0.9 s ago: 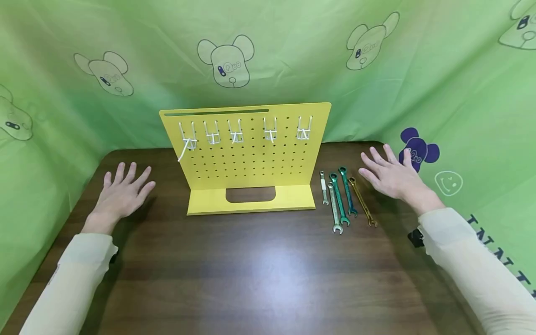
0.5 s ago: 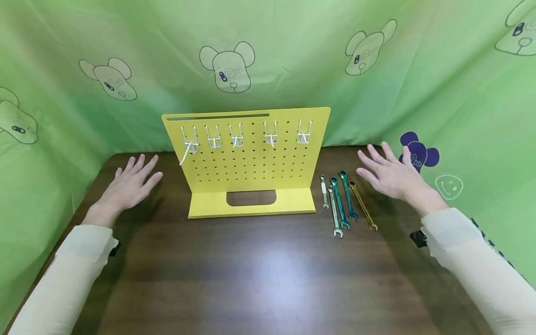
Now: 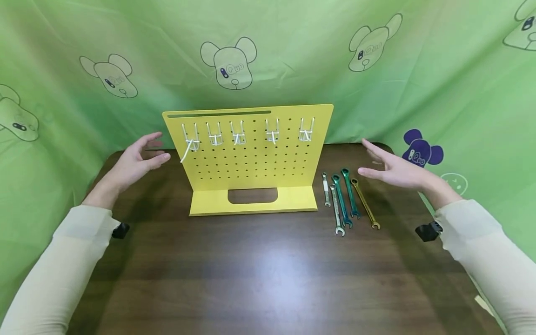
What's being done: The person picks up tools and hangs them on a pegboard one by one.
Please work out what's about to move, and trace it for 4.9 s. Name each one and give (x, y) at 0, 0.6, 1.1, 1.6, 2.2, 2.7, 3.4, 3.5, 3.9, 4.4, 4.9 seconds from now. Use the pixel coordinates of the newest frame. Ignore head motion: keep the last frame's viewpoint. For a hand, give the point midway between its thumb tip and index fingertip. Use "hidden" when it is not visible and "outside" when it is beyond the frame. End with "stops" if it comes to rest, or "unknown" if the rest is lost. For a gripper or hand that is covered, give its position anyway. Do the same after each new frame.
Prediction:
gold wrench: (365, 203) (365, 203) (365, 203) (365, 203) (364, 204) (365, 203) (365, 200) (363, 197) (346, 190) (327, 188) (320, 179)
left hand: (180, 144) (197, 166) (204, 175) (205, 176) (200, 169) stops
right hand: (376, 155) (378, 186) (372, 197) (372, 198) (371, 200) (372, 200) (372, 196) (372, 193) (356, 184) (340, 184) (334, 177)

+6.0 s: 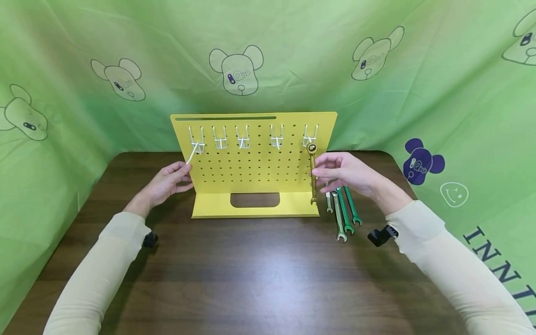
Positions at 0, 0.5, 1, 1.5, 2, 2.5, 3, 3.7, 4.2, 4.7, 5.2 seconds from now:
gold wrench: (312, 175) (310, 172) (309, 170) (307, 166) (308, 163) (305, 159) stops
right hand: (326, 172) (325, 171) (325, 169) (321, 164) (321, 161) (334, 166) (363, 180) (363, 199) stops

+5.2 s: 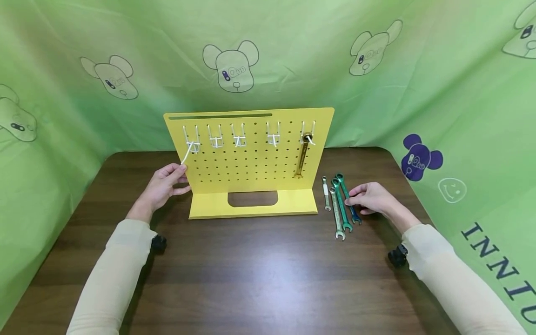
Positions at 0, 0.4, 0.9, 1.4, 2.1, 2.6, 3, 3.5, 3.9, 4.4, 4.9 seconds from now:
green wrench: (348, 198) (348, 199) (353, 197) (354, 192) (329, 191) (308, 185) (295, 177) (286, 177) (281, 173) (275, 169) (273, 165)
right hand: (361, 200) (362, 200) (363, 197) (365, 190) (341, 193) (319, 188) (307, 179) (299, 180) (294, 178) (289, 177) (285, 177)

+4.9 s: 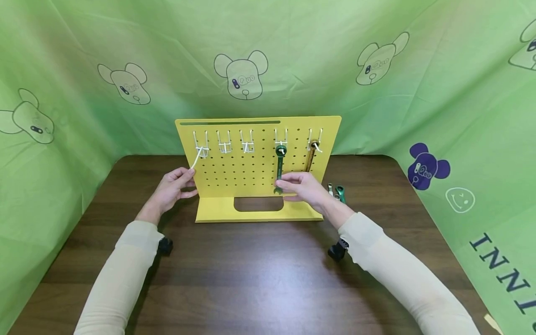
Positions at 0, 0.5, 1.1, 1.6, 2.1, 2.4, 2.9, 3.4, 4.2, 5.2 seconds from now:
green wrench: (343, 199) (343, 199) (343, 199) (343, 199) (343, 199) (343, 199) (343, 199) (342, 212) (345, 210) (342, 207)
right hand: (291, 182) (292, 178) (296, 190) (305, 193) (341, 189) (362, 194) (359, 209) (359, 210) (363, 213) (364, 214)

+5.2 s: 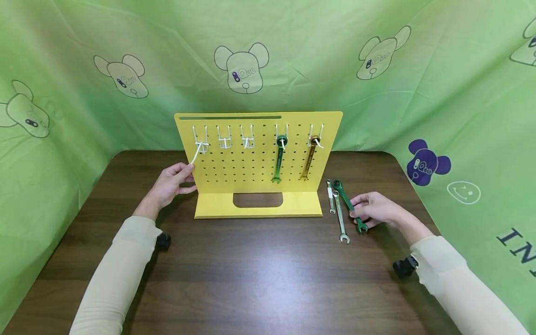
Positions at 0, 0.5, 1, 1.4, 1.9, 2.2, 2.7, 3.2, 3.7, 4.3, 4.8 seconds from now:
green wrench: (350, 207) (341, 203) (327, 201) (309, 199) (277, 194) (266, 186) (261, 180) (257, 176) (251, 173) (247, 166) (247, 162)
right hand: (363, 211) (354, 208) (341, 208) (324, 209) (292, 204) (280, 196) (277, 190) (274, 189) (266, 187) (260, 179) (260, 175)

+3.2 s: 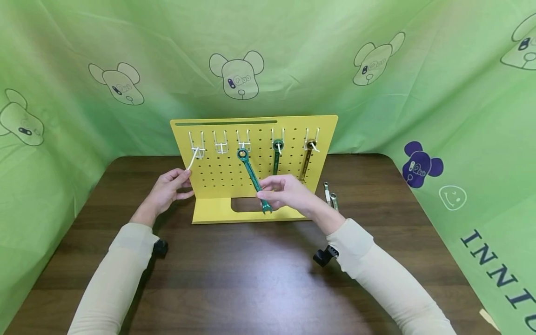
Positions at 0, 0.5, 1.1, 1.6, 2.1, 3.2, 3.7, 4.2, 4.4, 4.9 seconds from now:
green wrench: (255, 181) (248, 177) (245, 170) (245, 166) stops
large silver wrench: (336, 206) (336, 206) (336, 206) (336, 206) (336, 206) (336, 206) (345, 217) (344, 219) (346, 220) (350, 216)
right hand: (272, 192) (264, 191) (258, 183) (257, 179) (264, 192) (347, 209) (349, 210) (351, 211) stops

